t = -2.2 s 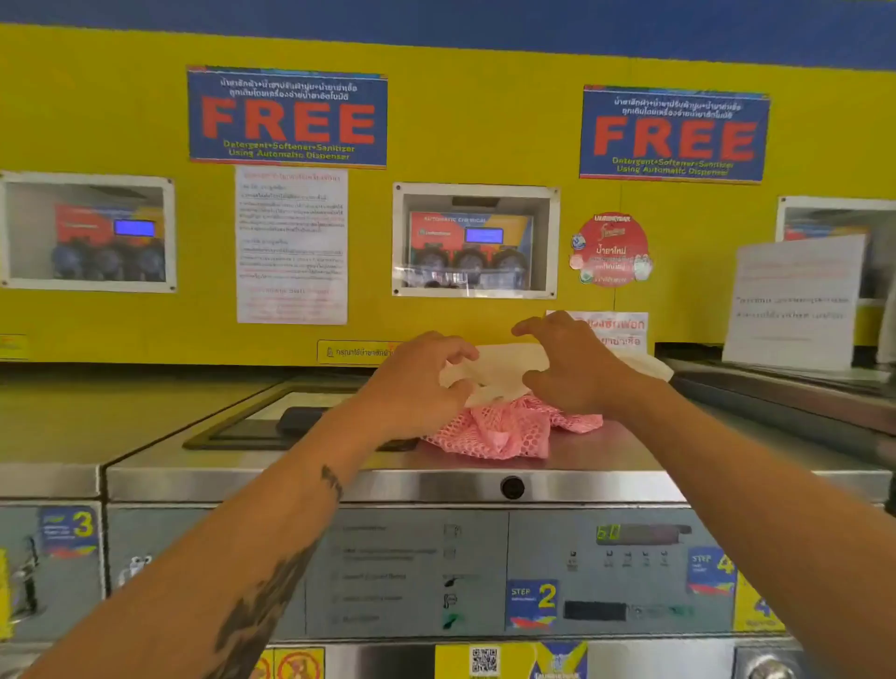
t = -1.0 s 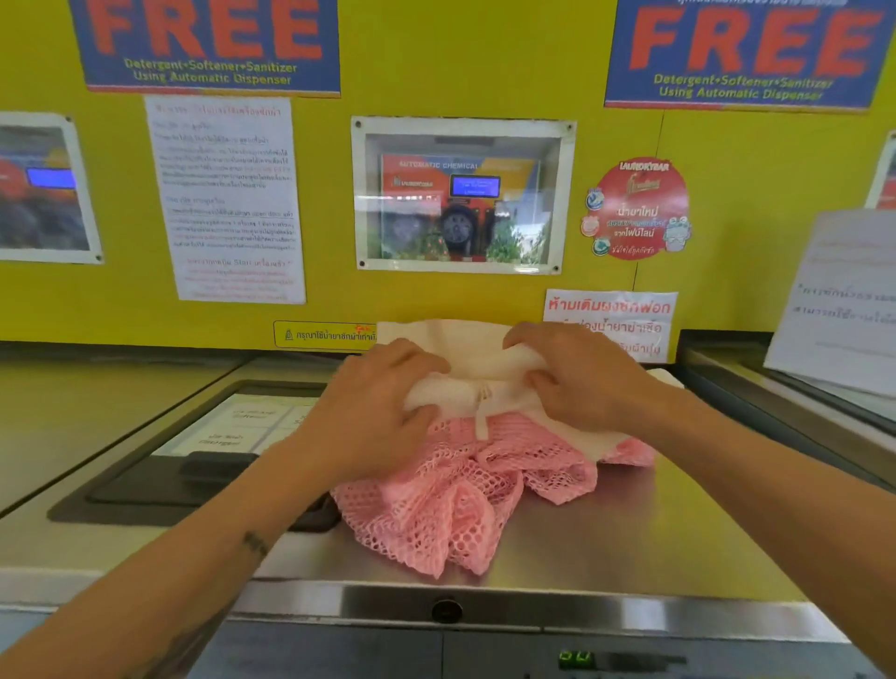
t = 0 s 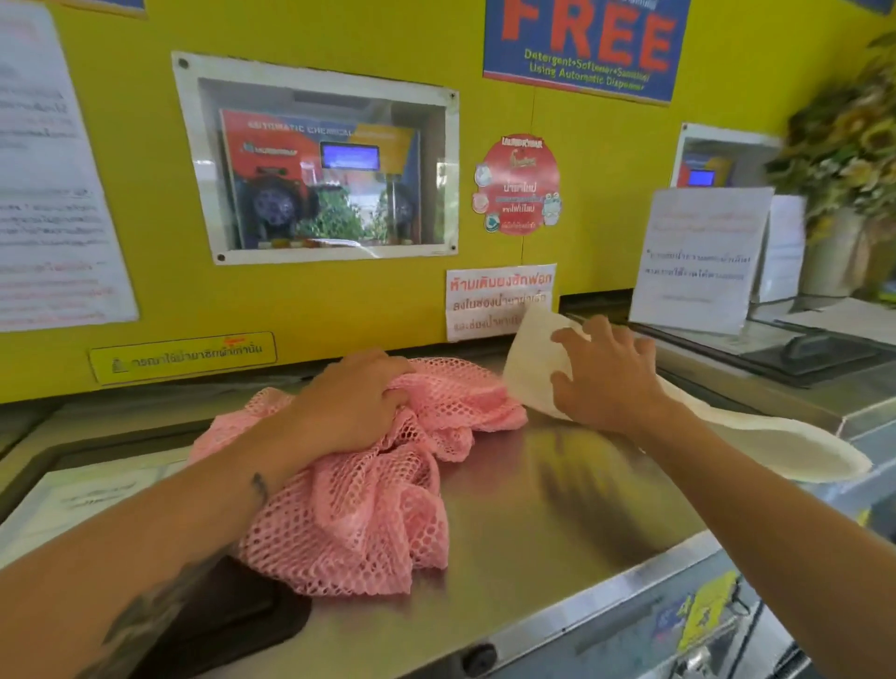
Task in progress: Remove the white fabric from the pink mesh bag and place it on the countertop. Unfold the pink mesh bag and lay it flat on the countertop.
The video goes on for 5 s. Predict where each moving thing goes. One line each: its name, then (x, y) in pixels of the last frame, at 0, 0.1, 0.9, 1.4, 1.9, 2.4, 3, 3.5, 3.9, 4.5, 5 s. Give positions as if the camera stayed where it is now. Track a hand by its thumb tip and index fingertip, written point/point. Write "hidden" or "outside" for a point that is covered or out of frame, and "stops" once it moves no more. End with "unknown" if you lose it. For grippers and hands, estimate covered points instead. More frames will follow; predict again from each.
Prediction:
white fabric: (672, 406) (657, 398) (570, 438) stops
pink mesh bag: (343, 504) (343, 504) (343, 504) (341, 510) (317, 498) (293, 450) (314, 427) (322, 434) (294, 459) (284, 477) (288, 499)
pink mesh bag: (455, 399) (448, 397) (477, 291) (556, 376) (526, 377) stops
left hand: (407, 390)/(419, 373) (397, 380)/(408, 375) (388, 383)/(397, 346) (384, 403)/(401, 385) (241, 436)/(263, 424) (177, 386)/(192, 389) (118, 425)/(132, 364) (218, 437)/(247, 397) (131, 362)/(180, 366) (194, 427)/(224, 432) (254, 431)/(272, 429)
right hand: (556, 378)/(558, 333) (507, 382)/(504, 325) (516, 329)/(515, 282) (544, 382)/(549, 328) (320, 460)/(309, 407) (408, 373)/(386, 355) (426, 397)/(408, 377) (385, 390)/(370, 384) (367, 355)/(355, 337) (378, 371)/(343, 355) (336, 477)/(324, 469)

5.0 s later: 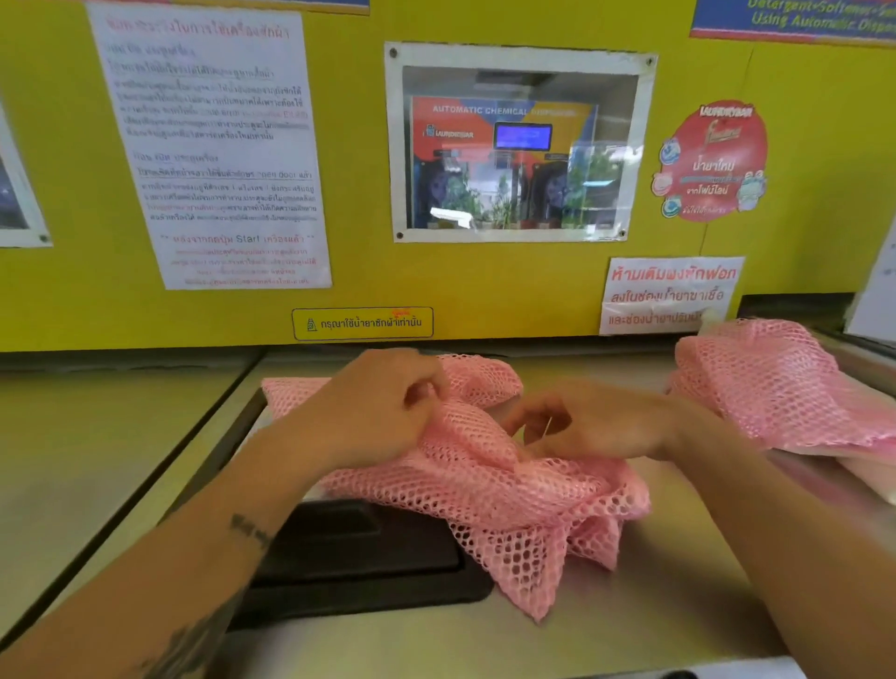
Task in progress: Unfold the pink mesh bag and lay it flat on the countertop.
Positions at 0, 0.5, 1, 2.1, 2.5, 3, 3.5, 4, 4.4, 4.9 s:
pink mesh bag: (476, 469) (464, 420) (463, 425) (434, 397) (417, 400) (430, 415) (438, 439) (440, 452) stops
left hand: (439, 399)/(455, 400) (434, 439)/(396, 373) (482, 475)/(458, 386) (366, 435)/(410, 368) (319, 418)/(367, 416) (470, 445)/(428, 378) (403, 464)/(418, 418) (424, 393)/(428, 367) (404, 425)/(376, 382) (392, 415)/(398, 367)
right hand: (512, 456)/(495, 446) (564, 362)/(546, 342) (569, 368)/(544, 320) (601, 353)/(578, 309) (545, 409)/(553, 405) (487, 417)/(472, 400) (598, 403)/(575, 395) (478, 395)/(463, 377) (546, 404)/(518, 382) (491, 400)/(510, 410)

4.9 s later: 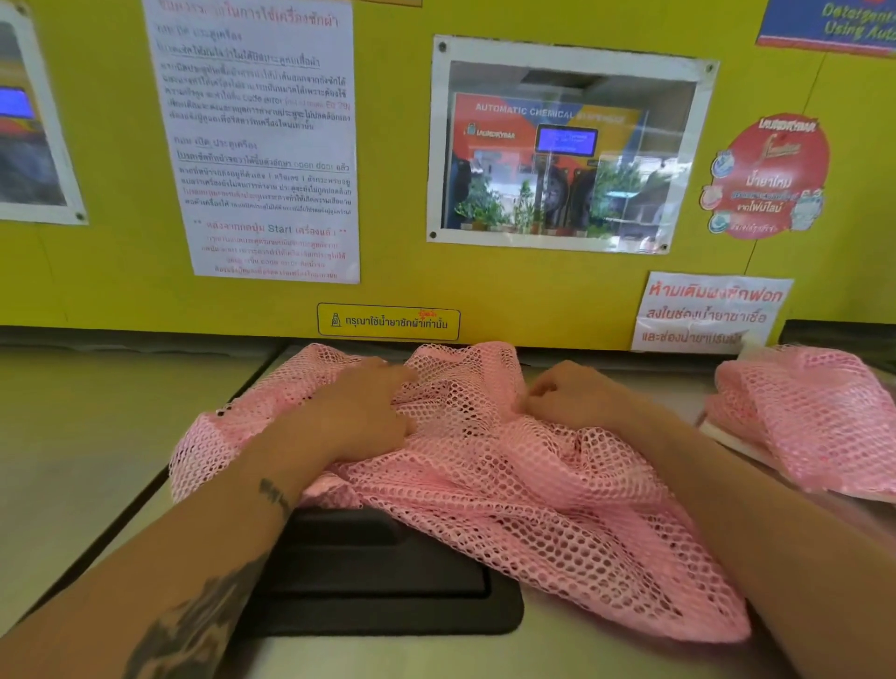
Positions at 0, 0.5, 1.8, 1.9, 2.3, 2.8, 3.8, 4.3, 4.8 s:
pink mesh bag: (462, 462) (460, 470) (480, 469) (451, 439) (444, 426) (406, 413) (360, 429) (389, 447) (438, 471)
left hand: (416, 420)/(426, 370) (398, 389)/(419, 388) (466, 456)/(450, 387) (444, 435)/(445, 363) (542, 517)/(537, 467) (500, 478)/(488, 427) (548, 452)/(509, 484) (616, 549)/(561, 566) (530, 508)/(518, 442)
right hand: (519, 412)/(538, 424) (514, 387)/(483, 373) (605, 420)/(593, 383) (613, 404)/(601, 380) (610, 449)/(601, 431) (620, 470)/(598, 443) (597, 471)/(594, 444) (783, 436)/(728, 445) (571, 418)/(573, 416)

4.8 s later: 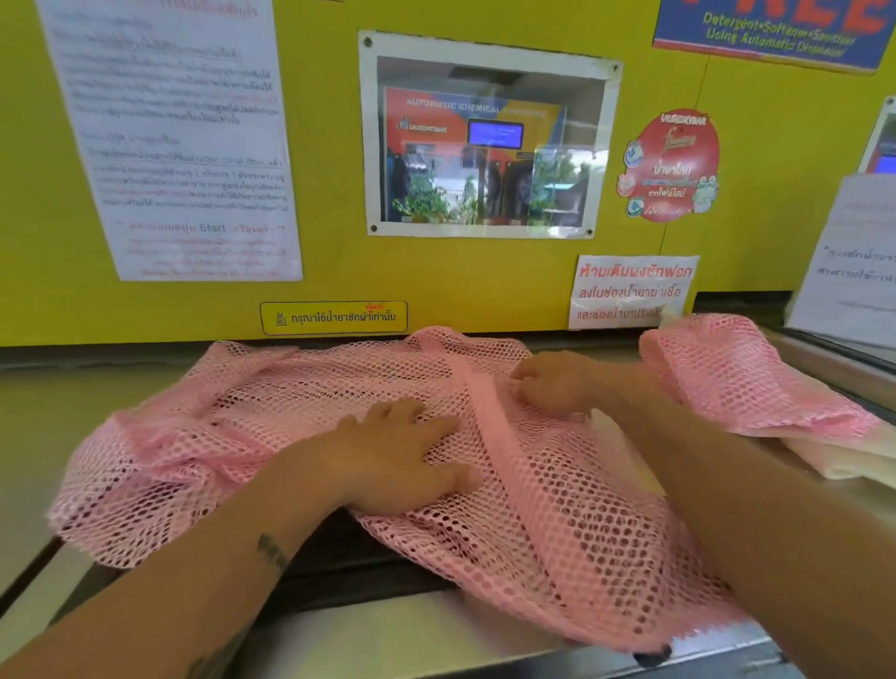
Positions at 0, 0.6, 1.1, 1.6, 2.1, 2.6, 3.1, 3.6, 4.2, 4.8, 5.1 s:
pink mesh bag: (392, 455) (448, 454) (427, 442) (391, 493) (344, 542) (345, 550) (357, 550) (357, 551) (366, 532) (363, 560) (355, 564)
left hand: (478, 475)/(466, 418) (445, 431)/(449, 392) (288, 470)/(289, 453) (2, 475)/(68, 491) (244, 440)/(271, 424) (255, 428)/(252, 401) (169, 393)/(159, 354) (179, 417)/(149, 401) (204, 396)/(183, 375) (254, 442)/(245, 405) (255, 447)/(248, 409)
right hand: (513, 393)/(516, 392) (532, 433)/(509, 383) (369, 552)/(349, 476) (289, 450)/(304, 463) (359, 465)/(375, 407) (429, 431)/(432, 388) (501, 403)/(502, 369) (478, 426)/(483, 387) (484, 428)/(489, 390) (487, 434)/(489, 392) (495, 448)/(489, 399)

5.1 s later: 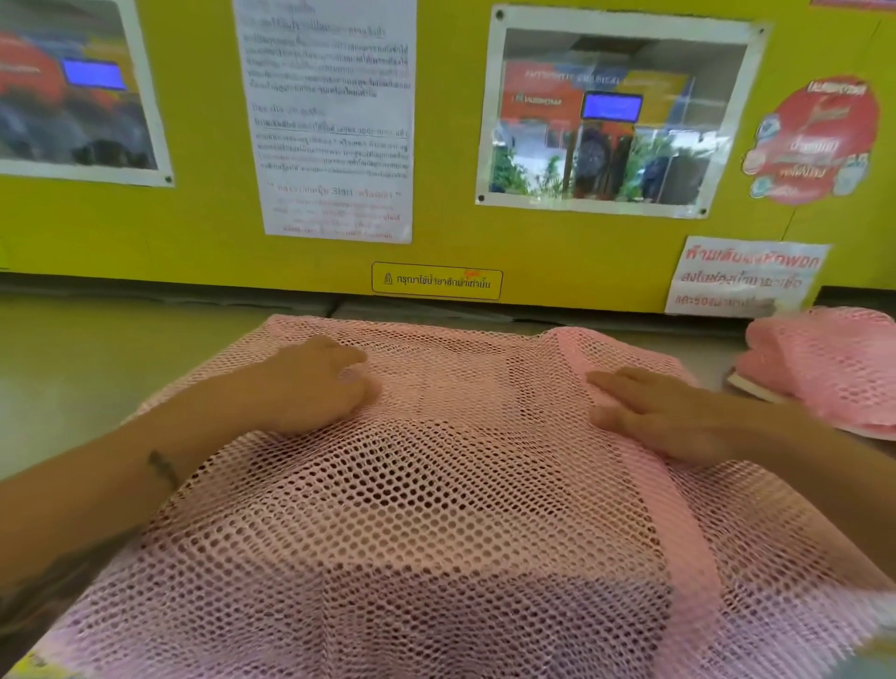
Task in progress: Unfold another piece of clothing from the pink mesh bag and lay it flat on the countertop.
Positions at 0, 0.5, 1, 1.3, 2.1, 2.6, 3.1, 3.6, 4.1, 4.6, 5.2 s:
pink mesh bag: (455, 490) (505, 442) stops
pink mesh bag: (826, 364) (826, 364) outside outside (735, 338) (721, 391) (729, 387) (739, 363) (718, 380) (723, 322) (576, 434)
left hand: (382, 378)/(371, 349) (565, 327)/(585, 320) (779, 332)/(796, 330) (893, 355)/(847, 313) (598, 222)/(569, 268) (526, 262)/(531, 251) (619, 335)/(610, 316) (618, 404)/(570, 318) (621, 349)/(641, 328) (530, 262)/(578, 283) (406, 433)/(377, 431)
right hand: (596, 407)/(585, 368) (779, 353)/(760, 282) outside/(865, 364) (851, 303)/(842, 298) (764, 278)/(769, 292) (755, 277)/(756, 292) (696, 357)/(663, 352) (730, 300)/(707, 301) (634, 319)/(621, 309) (627, 215)/(612, 230) (546, 328)/(549, 333)

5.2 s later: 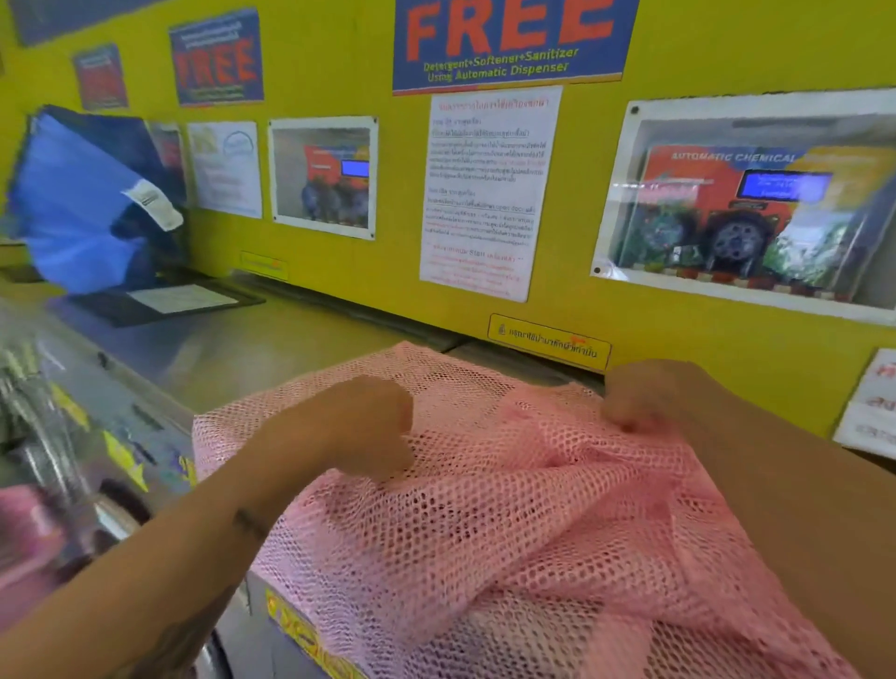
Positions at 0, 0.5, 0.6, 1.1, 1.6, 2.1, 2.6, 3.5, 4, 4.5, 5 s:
pink mesh bag: (560, 511) (489, 417) (454, 426) (467, 448) (505, 434) (521, 462) (426, 423) (417, 422) (382, 421) (371, 409) (418, 444)
left hand: (410, 450)/(396, 442) (252, 302)/(265, 299) (226, 321)/(231, 317) (361, 456)/(373, 451) (297, 308)/(316, 319) (379, 386)/(367, 388) (342, 361)/(335, 339) (291, 394)/(319, 358) (273, 354)/(287, 327) (210, 401)/(252, 389) (200, 392)/(209, 376)
right hand: (613, 408)/(619, 415) (552, 284)/(531, 258) (540, 304)/(519, 283) (523, 373)/(503, 336) (744, 398)/(680, 380) (552, 371)/(528, 356) (423, 363)/(403, 358) (430, 339)/(421, 343) (402, 354)/(409, 364) (447, 300)/(451, 290) (426, 349)/(415, 345)

